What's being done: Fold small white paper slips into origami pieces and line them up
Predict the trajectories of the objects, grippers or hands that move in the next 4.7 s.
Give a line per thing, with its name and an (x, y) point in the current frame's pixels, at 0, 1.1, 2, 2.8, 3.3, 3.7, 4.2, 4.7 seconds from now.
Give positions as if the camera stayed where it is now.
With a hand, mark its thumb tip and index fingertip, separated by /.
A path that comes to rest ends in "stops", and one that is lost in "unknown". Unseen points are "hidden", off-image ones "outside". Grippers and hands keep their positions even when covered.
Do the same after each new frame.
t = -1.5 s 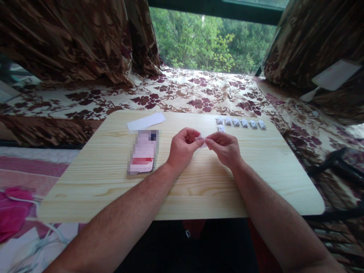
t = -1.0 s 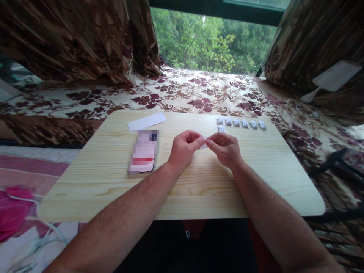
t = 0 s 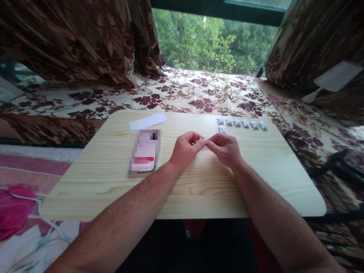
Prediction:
left hand: (208, 141)/(203, 143) (206, 144)/(203, 146) (206, 141)/(203, 133) (204, 141)/(200, 132) (205, 139)/(199, 136) (204, 139)/(199, 138) (205, 141)/(199, 132) (205, 139)/(200, 137)
right hand: (205, 142)/(208, 146) (205, 145)/(209, 149) (207, 139)/(208, 135) (206, 141)/(208, 138) (205, 141)/(208, 141) stops

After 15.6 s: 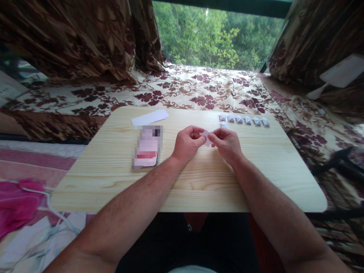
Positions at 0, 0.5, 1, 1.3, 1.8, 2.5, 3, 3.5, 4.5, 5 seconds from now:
right hand: (207, 135)/(211, 138) (208, 137)/(208, 131) (212, 138)/(210, 134) (213, 139)/(210, 135) (212, 140)/(210, 137) (213, 139)/(211, 138) (210, 139)/(210, 130) (209, 138)/(210, 131) (209, 139)/(210, 138) (208, 137)/(211, 139)

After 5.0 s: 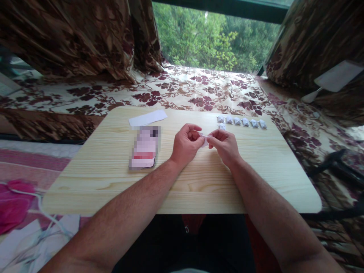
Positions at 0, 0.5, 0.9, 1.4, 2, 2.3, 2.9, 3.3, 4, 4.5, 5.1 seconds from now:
small white folded paper piece: (205, 142) (205, 143) (205, 144) (204, 145) (203, 145) (202, 146) (203, 147) (204, 146) (202, 148) (203, 147) (205, 134)

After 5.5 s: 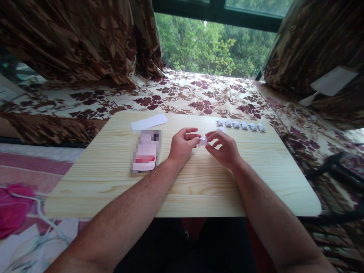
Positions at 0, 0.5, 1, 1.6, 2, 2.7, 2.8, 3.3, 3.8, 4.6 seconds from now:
small white folded paper piece: (203, 141) (208, 135) (232, 131) stops
left hand: (202, 139)/(198, 130) (199, 134)/(195, 130) (199, 135)/(196, 132) (200, 136)/(197, 133) (202, 136)/(198, 134) (196, 141)/(198, 138) (193, 140)/(195, 136) (192, 140)/(193, 138) (194, 143)/(198, 141) (151, 131)/(145, 120)
right hand: (209, 147)/(208, 143) (213, 140)/(214, 139) (233, 133)/(236, 135) (231, 133)/(234, 134) (230, 133)/(233, 134) (223, 134)/(223, 134) (211, 140)/(211, 136) (198, 149)/(197, 141) (201, 148)/(197, 143) (201, 149)/(197, 144)

